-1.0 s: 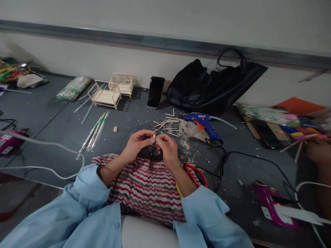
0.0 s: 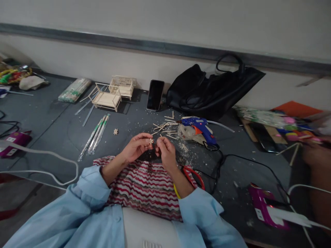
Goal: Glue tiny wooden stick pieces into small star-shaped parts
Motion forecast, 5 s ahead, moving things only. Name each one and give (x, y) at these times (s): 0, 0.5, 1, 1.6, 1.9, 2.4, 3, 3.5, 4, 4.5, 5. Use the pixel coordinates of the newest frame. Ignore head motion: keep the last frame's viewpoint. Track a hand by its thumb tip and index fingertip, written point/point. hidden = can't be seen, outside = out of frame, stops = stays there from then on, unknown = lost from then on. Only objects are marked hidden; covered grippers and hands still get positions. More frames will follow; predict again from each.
small wooden star piece: (152, 141) (148, 138) stops
blue hot glue gun: (199, 125) (199, 125) (188, 131) (175, 139) (173, 140) stops
left hand: (150, 141)/(152, 137) (146, 138)/(147, 134) (143, 135)/(144, 132) (143, 134)/(144, 133) (144, 135)/(144, 134) stops
right hand: (158, 139)/(158, 144) (215, 129)/(216, 131) unknown

